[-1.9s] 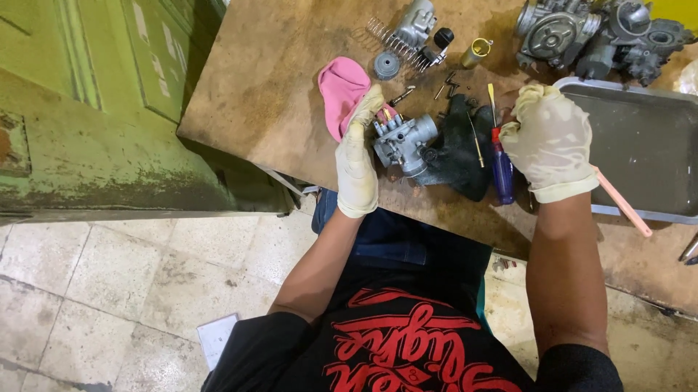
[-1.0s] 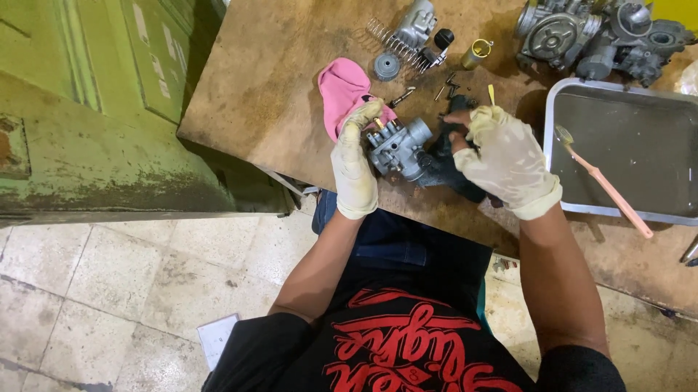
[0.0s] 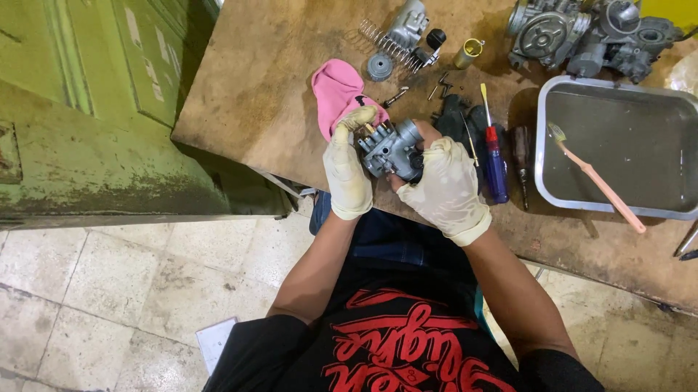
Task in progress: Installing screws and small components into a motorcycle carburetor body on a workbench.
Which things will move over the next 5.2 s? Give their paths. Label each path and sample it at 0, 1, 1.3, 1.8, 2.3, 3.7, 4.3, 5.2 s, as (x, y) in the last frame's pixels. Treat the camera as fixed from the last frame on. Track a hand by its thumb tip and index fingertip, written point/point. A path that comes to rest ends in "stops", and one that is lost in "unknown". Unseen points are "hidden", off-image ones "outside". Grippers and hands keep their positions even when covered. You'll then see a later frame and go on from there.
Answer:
grey metal carburetor body with brass jets: (393, 150) (419, 131) (416, 120) (402, 129) (417, 134) (427, 146) (423, 156) (428, 140)
left hand: (339, 129)/(370, 116) (327, 132)/(350, 109) (328, 133)/(347, 104) (359, 125)/(373, 96) (388, 127)/(394, 98) (405, 135)/(410, 118) (397, 138)/(403, 139) (400, 144)/(406, 119)
right hand: (393, 179)/(414, 121) (420, 162)/(448, 110) (413, 147)/(455, 106) (401, 171)/(431, 125) (412, 179)/(442, 152) (448, 169)/(460, 155) (451, 175)/(465, 154) (454, 61)/(435, 52)

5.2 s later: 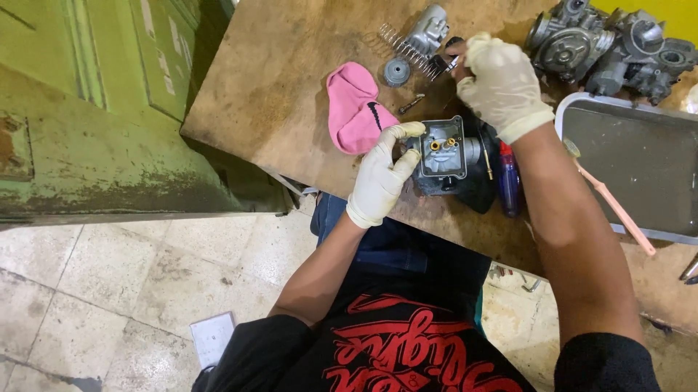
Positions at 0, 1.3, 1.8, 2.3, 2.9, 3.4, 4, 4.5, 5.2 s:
grey metal carburetor body with brass jets: (444, 152) (441, 154) (439, 159) (441, 156) (441, 156) (441, 156) (441, 156) (441, 156) (444, 128)
black twin carburetor float: (447, 57) (398, 76) (360, 93) (370, 80) (368, 93) (374, 101) (366, 104) (370, 105) (369, 109)
left hand: (412, 153)/(419, 128) (411, 152)/(417, 129) (414, 151)/(412, 130) (399, 141)/(397, 112) (373, 128)/(351, 98) (385, 130)/(364, 99) (367, 128)/(365, 106) (366, 128)/(360, 106) (375, 129)/(365, 108)
right hand: (470, 70)/(452, 61) (406, 81)/(398, 69) (377, 101)/(368, 89) (395, 85)/(389, 76) (386, 105)/(380, 96) (384, 122)/(379, 110) (395, 81)/(391, 90) (405, 142)/(411, 116) (438, 160)/(438, 103)

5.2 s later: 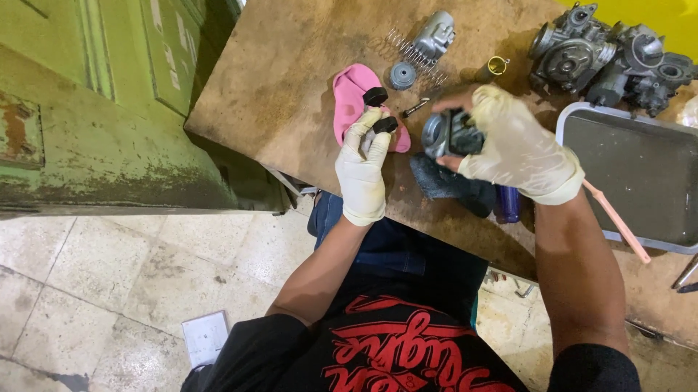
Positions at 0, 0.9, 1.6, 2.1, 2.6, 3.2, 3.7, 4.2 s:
grey metal carburetor body with brass jets: (453, 134) (433, 163) (436, 162) (435, 161) (435, 159) (434, 157) (442, 158) (441, 158)
left hand: (384, 132)/(374, 111) (388, 133)/(376, 113) (393, 139)/(381, 116) (395, 139)/(383, 116) (395, 139)/(382, 115) (394, 138)/(381, 113) (394, 141)/(361, 106) (397, 145)/(366, 109)
right hand: (445, 165)/(447, 109) (417, 190)/(416, 125) (411, 193)/(417, 121) (415, 184)/(412, 118) (416, 178)/(416, 112) (412, 186)/(417, 112) (415, 195)/(435, 118) (415, 196)/(433, 119)

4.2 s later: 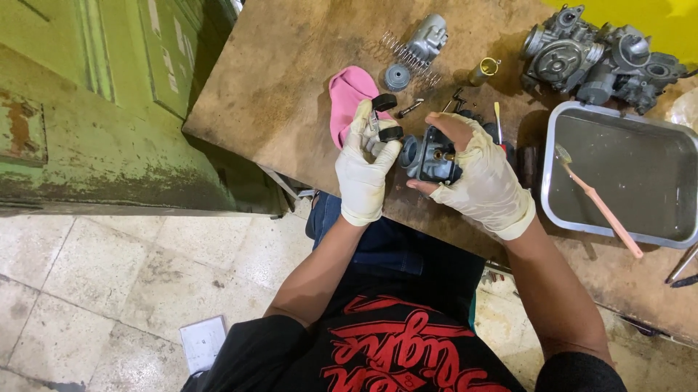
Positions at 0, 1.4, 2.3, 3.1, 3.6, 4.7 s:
black twin carburetor float: (384, 119) (392, 123) (397, 121) (472, 145) (477, 142) (447, 160)
left hand: (393, 145)/(362, 110) (398, 145)/(366, 106) (409, 143)/(377, 103) (413, 154)/(405, 119) (416, 152)/(397, 108) (421, 153)/(402, 110)
right hand: (411, 193)/(427, 118) (396, 150)/(403, 119) (403, 143)/(402, 126) (468, 156)/(475, 127) (485, 140)/(478, 123) (439, 194)/(457, 134)

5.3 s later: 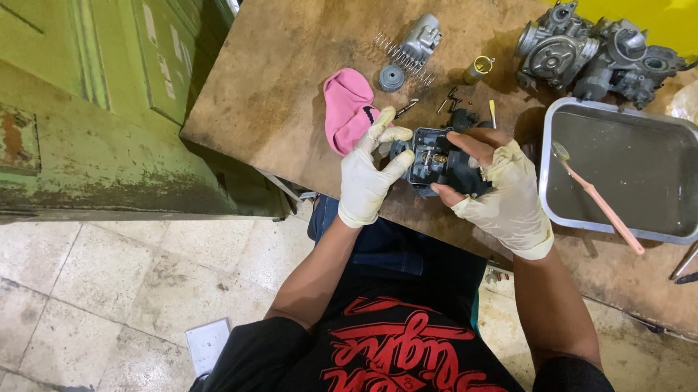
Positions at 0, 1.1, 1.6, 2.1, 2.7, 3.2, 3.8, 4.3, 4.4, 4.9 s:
grey metal carburetor body with brass jets: (431, 158) (431, 158) (431, 159) (429, 160) (422, 165) stops
black twin carburetor float: (438, 160) (437, 160) (436, 162) (436, 162) (495, 117) (460, 123) (449, 155) (430, 174) (429, 176) (428, 183)
left hand: (413, 154)/(393, 113) (419, 156)/(396, 113) (420, 158)/(397, 114) (422, 162)/(393, 113) (397, 143)/(387, 114) stops
right hand: (435, 185)/(450, 131) (440, 189)/(449, 131) (443, 191)/(447, 141) (450, 189)/(448, 145) (483, 135)/(513, 82) (459, 143)/(470, 97) (439, 173)/(468, 141) (430, 191)/(438, 163) (431, 193)/(437, 166) (435, 203)/(434, 186)

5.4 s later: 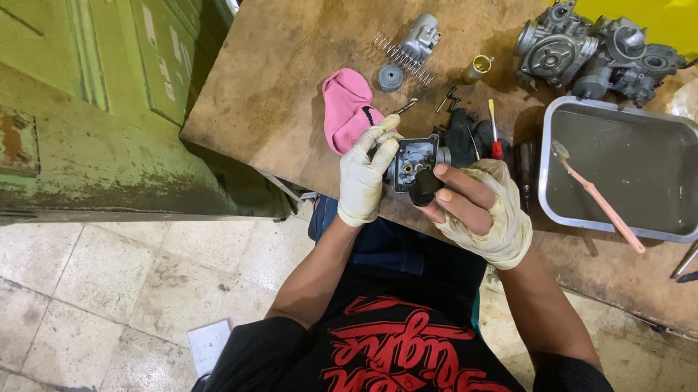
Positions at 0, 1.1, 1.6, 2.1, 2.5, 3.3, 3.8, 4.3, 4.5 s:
black twin carburetor float: (423, 187) (443, 180) (455, 169) (474, 153) (464, 155) (456, 168) (451, 177) stops
right hand: (424, 206)/(432, 193) (433, 203)/(441, 175) (492, 176)/(462, 150) (511, 145)/(471, 129) (482, 169)/(461, 136) (422, 193)/(413, 163) (442, 209)/(462, 118) (441, 206)/(449, 151) (448, 214)/(456, 154)

